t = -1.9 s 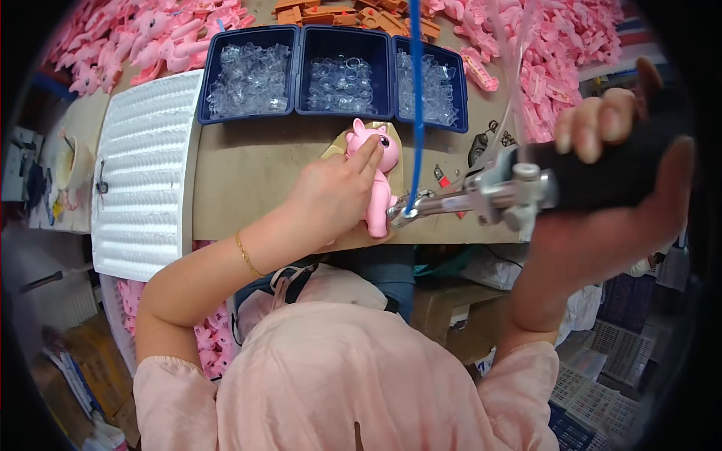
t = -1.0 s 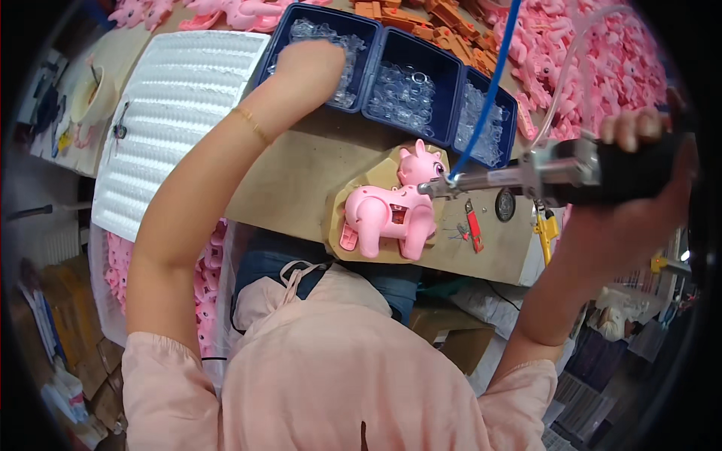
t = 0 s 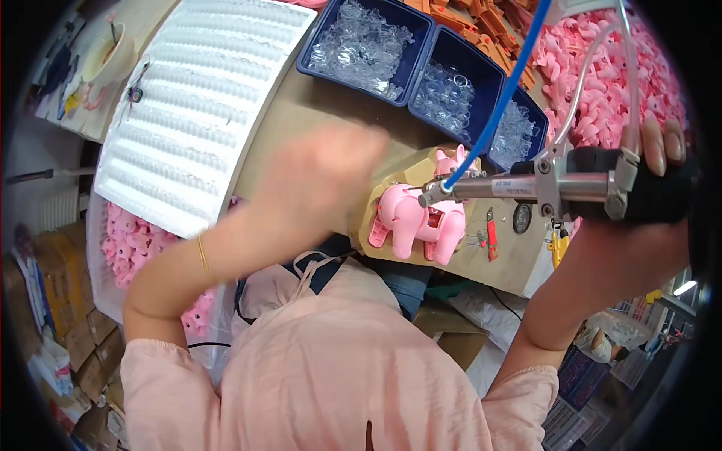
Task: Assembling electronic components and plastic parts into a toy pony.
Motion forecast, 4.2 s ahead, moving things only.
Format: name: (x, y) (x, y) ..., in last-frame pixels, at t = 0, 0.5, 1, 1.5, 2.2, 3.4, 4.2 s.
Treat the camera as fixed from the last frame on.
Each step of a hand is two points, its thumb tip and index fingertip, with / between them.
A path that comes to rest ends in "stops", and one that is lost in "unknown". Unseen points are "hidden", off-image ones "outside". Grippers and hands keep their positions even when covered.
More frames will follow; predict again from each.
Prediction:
black hanging power screwdriver: (604, 187) (568, 196) (591, 241) (600, 223) (541, 79) stops
assembled pink toy pony: (429, 212) (429, 212) (429, 212) (429, 212) (429, 212) (435, 203) (390, 211)
clear plastic ring piece: hidden hidden hidden hidden (453, 238) hidden (355, 161)
left hand: (363, 168)/(370, 155) (376, 283)/(377, 279) (380, 286)/(372, 288) (368, 285)/(361, 287) (431, 243)/(436, 232) (403, 235)/(425, 199) (362, 223)/(381, 201)

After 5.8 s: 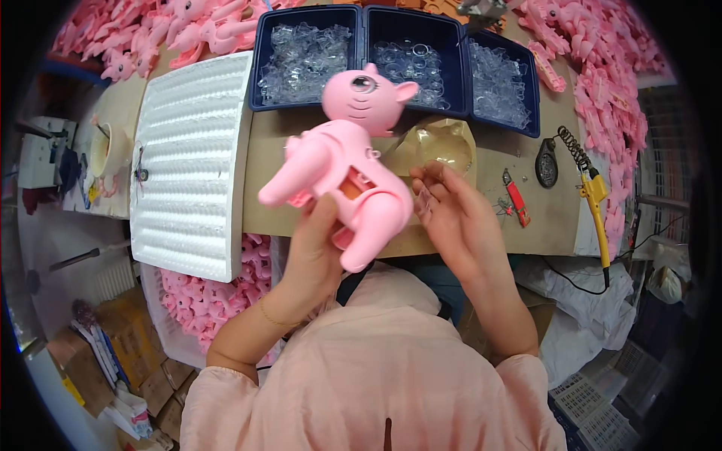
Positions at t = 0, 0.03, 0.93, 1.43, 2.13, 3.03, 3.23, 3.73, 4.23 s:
assembled pink toy pony: (347, 169) (337, 167) (363, 191) (381, 204) (377, 236) hidden hidden hidden hidden
clear plastic ring piece: hidden hidden (304, 181) (316, 198) hidden hidden hidden hidden hidden
small clear plastic insert: (425, 203) (430, 202) (383, 233) hidden hidden hidden hidden hidden hidden
tan molded holding jig: (426, 169) (426, 169) (426, 169) (426, 169) (426, 169) (416, 193) (424, 189) stops
left hand: (331, 189)/(346, 159) (322, 187)/(337, 157) (375, 249)/(364, 190) (398, 290)/(374, 207) (374, 279)/(376, 225) (177, 274)/(183, 273) (212, 170)/(219, 153) (501, 224)/(479, 213) unknown
right hand: (455, 171)/(432, 166) (452, 173)/(430, 167) (389, 240)/(391, 227) (381, 275)/(393, 197) (519, 163)/(445, 144) (412, 240)/(407, 215) (488, 136)/(488, 132) (515, 48)/(507, 43) (584, 52)/(593, 54)

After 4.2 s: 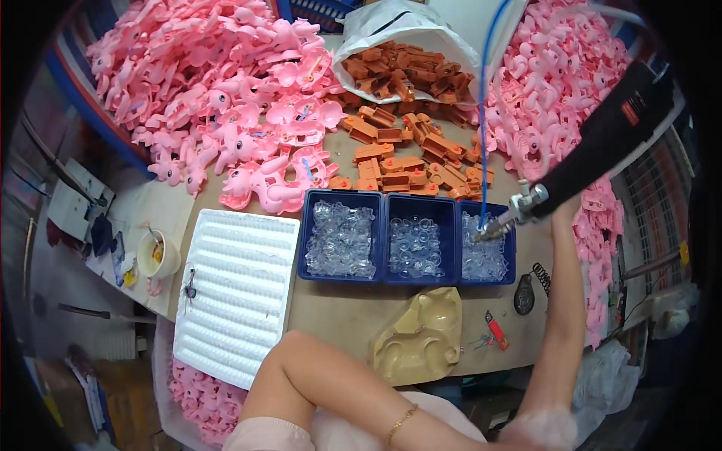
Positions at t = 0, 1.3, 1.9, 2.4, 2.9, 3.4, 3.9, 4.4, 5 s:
pink pony half shell: hidden (415, 345) (425, 335) stops
orange plastic gearbox: hidden (367, 279) (389, 378) (390, 365) (397, 362) (398, 355) (376, 357) (404, 363) (415, 368)
small metal contact: hidden hidden hidden hidden hidden hidden (410, 365) (417, 357) (427, 361)
right hand: (556, 177)/(564, 174) (428, 337)/(425, 301) (440, 381)/(442, 356) (487, 318)/(489, 314) (485, 311)/(489, 307) (490, 309)/(491, 304) (422, 369)/(420, 363) (422, 365)/(425, 355) (429, 367)/(432, 359)

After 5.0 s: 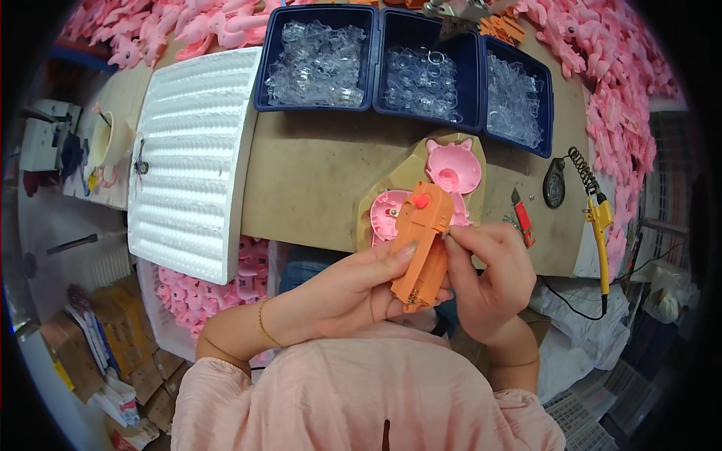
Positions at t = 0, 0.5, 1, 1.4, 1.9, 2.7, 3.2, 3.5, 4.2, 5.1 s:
orange plastic gearbox: (422, 246) (406, 233) (414, 218) (431, 232) (423, 269) (448, 207) stops
wired circuit board with speaker: (141, 165) (141, 165) (141, 165) (141, 165) (141, 165) (139, 167) (138, 168) (96, 186) (293, 202) (358, 192)
left hand: (406, 247)/(440, 243) (407, 247)/(427, 228) (408, 243)/(396, 185) (407, 274)/(417, 213) (390, 282)/(424, 245) (154, 145)/(148, 146) (123, 156)/(121, 149) (71, 178)/(72, 168) (275, 174)/(290, 163) (340, 213)/(328, 168)
right hand: (445, 246)/(453, 230) (424, 265)/(431, 231) (456, 230)/(477, 206) (456, 237)/(470, 227) (456, 283)/(463, 247) (497, 220)/(502, 184) (244, 208)/(231, 169) (253, 209)/(245, 167) (323, 216)/(312, 188) (352, 212)/(350, 197)

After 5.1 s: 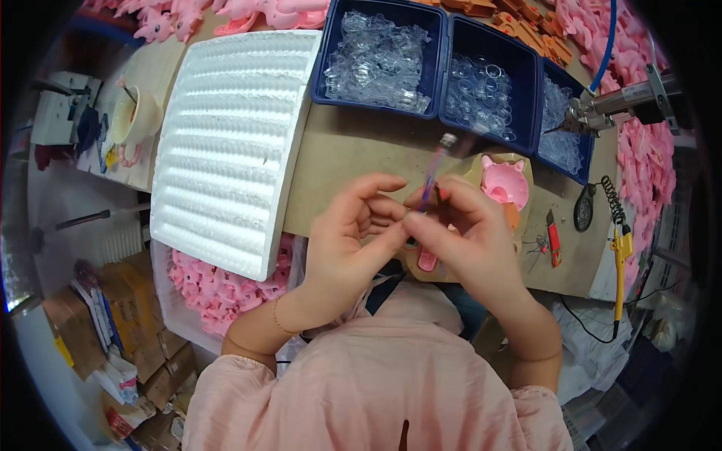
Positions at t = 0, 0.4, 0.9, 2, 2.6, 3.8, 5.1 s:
wired circuit board with speaker: (424, 205) (396, 221) (427, 219) (407, 213) (396, 163) (407, 227) (422, 207)
yellow soldering gun: hidden hidden hidden hidden hidden (639, 278) (496, 330)
left hand: (405, 225)/(394, 176) (369, 200)/(372, 168) (421, 242)/(423, 212) (397, 205)/(397, 186) (363, 159)/(366, 139) (420, 265)/(431, 264) (446, 251)/(445, 245)
right hand: (416, 224)/(412, 208) (434, 202)/(429, 205) (439, 213)/(438, 215) (410, 181)/(408, 168) (408, 162)/(400, 159) (634, 308)/(643, 288) (474, 364)/(509, 352)

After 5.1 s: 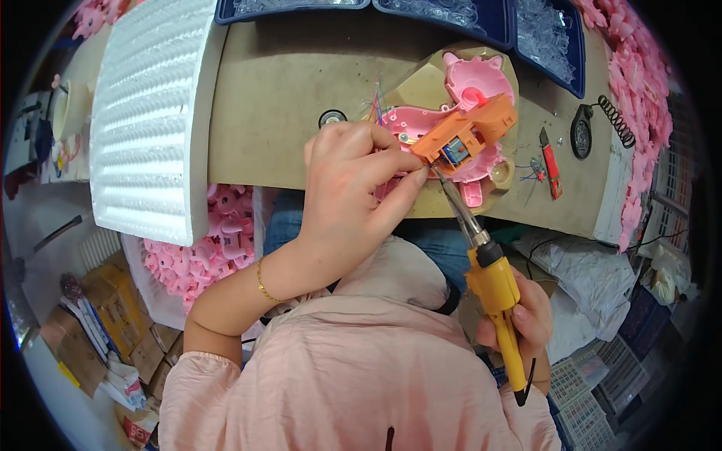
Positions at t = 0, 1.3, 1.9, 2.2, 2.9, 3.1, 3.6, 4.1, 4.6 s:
wired circuit board with speaker: (367, 118) (365, 118) (364, 123) (373, 109) (380, 105) (379, 103) (371, 161) (371, 161) (362, 169)
yellow soldering gun: (493, 282) (519, 291) (567, 255) (546, 261) (516, 271) (528, 275) (559, 251) (569, 262) (581, 250)
left hand: (413, 178)/(410, 170) (413, 177)/(410, 172) (405, 176)/(410, 160) (419, 170)/(422, 157) (423, 169)/(422, 163) (422, 168)/(420, 161) (312, 190)/(319, 164) (331, 196)/(343, 176) (325, 164)/(332, 149)
right hand: (469, 327)/(513, 312) (519, 334)/(510, 274) (554, 317)/(597, 259) (535, 324)/(584, 269) (502, 321)/(540, 290) (506, 326)/(522, 267) (541, 307)/(593, 269) (553, 318)/(598, 274) (572, 301)/(606, 265)

